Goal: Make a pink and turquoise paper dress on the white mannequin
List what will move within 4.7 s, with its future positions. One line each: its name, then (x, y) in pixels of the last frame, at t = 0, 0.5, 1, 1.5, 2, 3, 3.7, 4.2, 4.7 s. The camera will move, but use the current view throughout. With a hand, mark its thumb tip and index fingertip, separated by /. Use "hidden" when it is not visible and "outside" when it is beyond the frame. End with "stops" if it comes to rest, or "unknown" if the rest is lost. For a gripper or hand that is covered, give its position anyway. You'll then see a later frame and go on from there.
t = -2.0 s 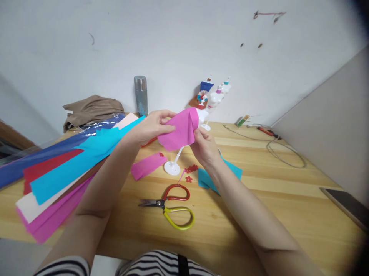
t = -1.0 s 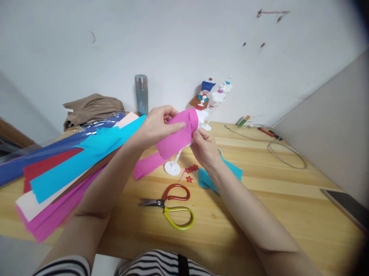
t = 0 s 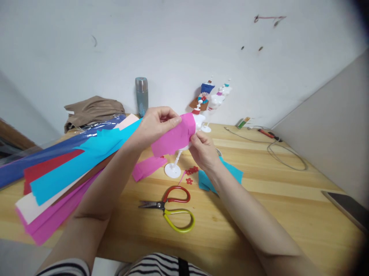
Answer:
pink crepe paper piece: (175, 135) (175, 135) (177, 133) (177, 133) (176, 136) (178, 137) (180, 134) (185, 131) (190, 123)
white mannequin with red collar: (186, 142) (187, 142) (187, 141) (186, 142) (186, 142) (186, 141) (187, 141) (189, 139) (191, 136)
left hand: (182, 120)/(177, 125) (183, 125)/(177, 126) (181, 129)/(173, 132) (181, 130)/(176, 132) (181, 120)/(175, 124) (186, 118)/(177, 124) (185, 120)/(179, 122) (179, 118)/(178, 133) (195, 132)/(198, 127)

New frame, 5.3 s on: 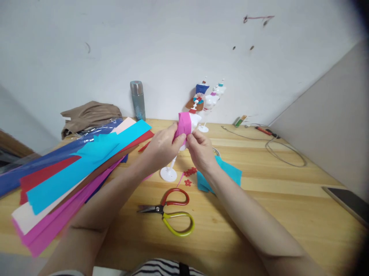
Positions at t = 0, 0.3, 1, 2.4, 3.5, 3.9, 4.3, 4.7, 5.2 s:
pink crepe paper piece: (184, 126) (181, 134) (182, 132) (177, 135) (177, 136) (175, 137) stops
white mannequin with red collar: (184, 140) (182, 141) (182, 142) (181, 142) (180, 143) (179, 144) stops
left hand: (182, 134)/(186, 135) (167, 130)/(167, 134) (177, 138)/(173, 143) (174, 131)/(175, 129) unknown
right hand: (185, 134)/(181, 133) (186, 134)/(181, 134) (184, 136)/(179, 133) (183, 136)/(177, 136) (181, 138)/(176, 137) (178, 140)/(174, 138) (177, 142)/(174, 137) stops

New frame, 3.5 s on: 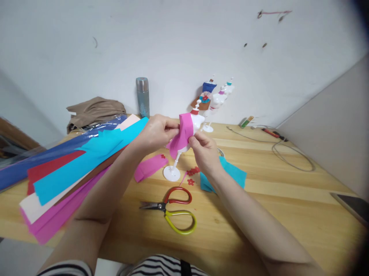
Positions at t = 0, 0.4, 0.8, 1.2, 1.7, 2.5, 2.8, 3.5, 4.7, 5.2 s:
pink crepe paper piece: (183, 134) (181, 135) (180, 136) (181, 135) (180, 137) (176, 141) (175, 142) (176, 140) (177, 138) (177, 136)
right hand: (187, 137)/(182, 135) (184, 139)/(180, 136) (182, 140)/(180, 135) (182, 141)/(181, 137) (184, 142)/(180, 136) (182, 143)/(183, 135) stops

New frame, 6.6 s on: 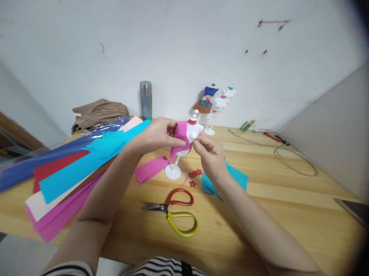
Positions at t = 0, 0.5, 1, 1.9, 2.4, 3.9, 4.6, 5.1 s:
pink crepe paper piece: (180, 138) (181, 138) (181, 138) (167, 142) (165, 142) (181, 140) stops
white mannequin with red collar: (185, 144) (186, 143) (185, 144) (174, 143) (167, 144) (186, 146) stops
left hand: (185, 144)/(183, 141) (186, 144)/(183, 141) (188, 146)/(185, 140) (170, 144)/(169, 132) (161, 133)/(156, 131) (186, 146)/(183, 141) (183, 146)/(179, 141) (176, 142)/(176, 133)
right hand: (190, 140)/(184, 143) (191, 141)/(187, 141) (188, 143)/(184, 142) (192, 140)/(191, 136) (179, 150)/(177, 147) (186, 145)/(189, 144) (186, 146)/(190, 146) (195, 141)/(194, 139)

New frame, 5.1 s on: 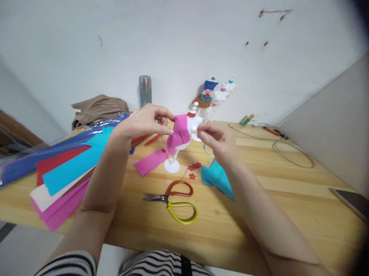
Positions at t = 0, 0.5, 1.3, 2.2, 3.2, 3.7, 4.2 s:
pink crepe paper piece: (179, 133) (177, 133) (174, 136) (172, 136) (173, 149) (170, 146) (171, 129)
left hand: (176, 133)/(176, 125) (172, 130)/(177, 123) (174, 125)/(173, 123) (174, 114)/(179, 116) (168, 140)/(169, 138) (168, 131)/(163, 130) (180, 106)/(180, 105)
right hand: (195, 132)/(194, 131) (191, 137)/(192, 132) (186, 141)/(186, 136) (182, 140)/(180, 137) stops

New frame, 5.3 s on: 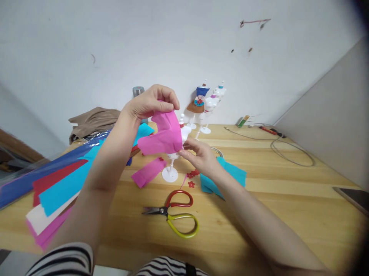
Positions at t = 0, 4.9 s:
pink crepe paper piece: (165, 136) (157, 144)
left hand: (176, 112)/(174, 109) (169, 116)/(171, 122)

